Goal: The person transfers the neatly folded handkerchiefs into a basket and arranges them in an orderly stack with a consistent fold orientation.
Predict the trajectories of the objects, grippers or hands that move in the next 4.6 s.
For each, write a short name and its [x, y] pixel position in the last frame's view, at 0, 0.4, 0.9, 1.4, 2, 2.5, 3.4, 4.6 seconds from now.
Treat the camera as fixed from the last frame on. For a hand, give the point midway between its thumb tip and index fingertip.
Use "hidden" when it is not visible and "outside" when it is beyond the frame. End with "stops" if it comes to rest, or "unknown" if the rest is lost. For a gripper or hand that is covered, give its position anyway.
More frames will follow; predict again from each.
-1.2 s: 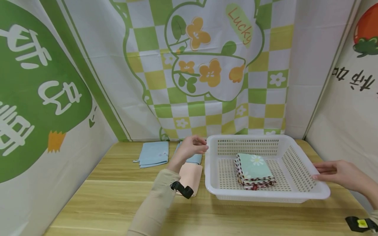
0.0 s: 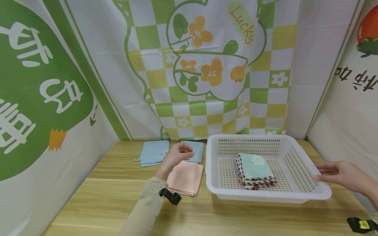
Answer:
left hand: [189, 151] [184, 154] [179, 157] [175, 159] [170, 161] [169, 163] [171, 165] [171, 168]

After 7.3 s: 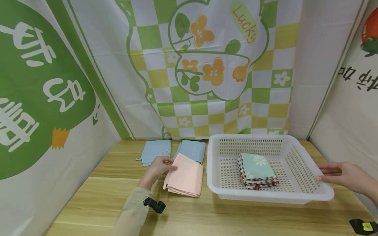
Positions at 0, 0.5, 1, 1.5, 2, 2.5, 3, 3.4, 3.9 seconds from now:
folded pink handkerchief: [185, 175] [186, 176] [186, 175] [185, 173] [184, 172] [184, 169] [183, 167] [183, 164] [183, 162]
left hand: [172, 163] [172, 164] [173, 162] [173, 161] [173, 160] [173, 158] [172, 157] [171, 155] [170, 153]

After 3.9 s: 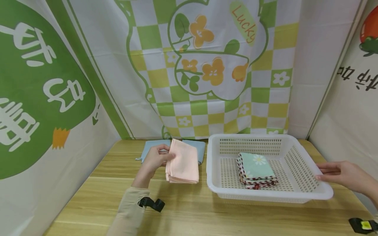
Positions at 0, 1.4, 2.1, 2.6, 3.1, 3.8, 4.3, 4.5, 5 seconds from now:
folded pink handkerchief: [183, 161] [187, 153] [191, 150] [195, 146] [202, 145] [212, 145] [218, 146] [220, 146] [225, 145]
left hand: [170, 153] [172, 144] [177, 140] [181, 136] [188, 136] [198, 135] [203, 136] [205, 136] [210, 135]

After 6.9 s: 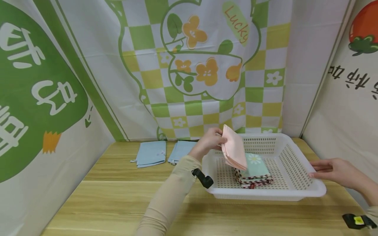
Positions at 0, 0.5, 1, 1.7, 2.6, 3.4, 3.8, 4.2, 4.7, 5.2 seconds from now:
folded pink handkerchief: [234, 148] [238, 150] [242, 150] [247, 151] [254, 154] [258, 158] [256, 160] [255, 161] stops
left hand: [221, 138] [225, 140] [229, 140] [234, 140] [241, 143] [244, 148] [240, 151] [238, 152] [236, 152] [235, 151]

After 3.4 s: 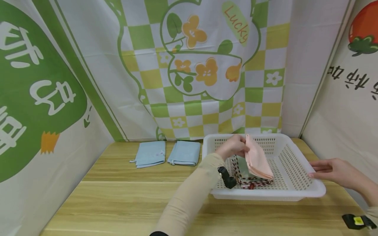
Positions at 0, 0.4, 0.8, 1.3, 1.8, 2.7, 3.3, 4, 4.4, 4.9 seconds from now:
folded pink handkerchief: [258, 158] [256, 160] [255, 161] [254, 162] [254, 163] [251, 165] stops
left hand: [243, 148] [240, 151] [238, 152] [236, 152] [235, 151] [230, 151] [226, 146] [223, 145] [218, 143] [211, 141]

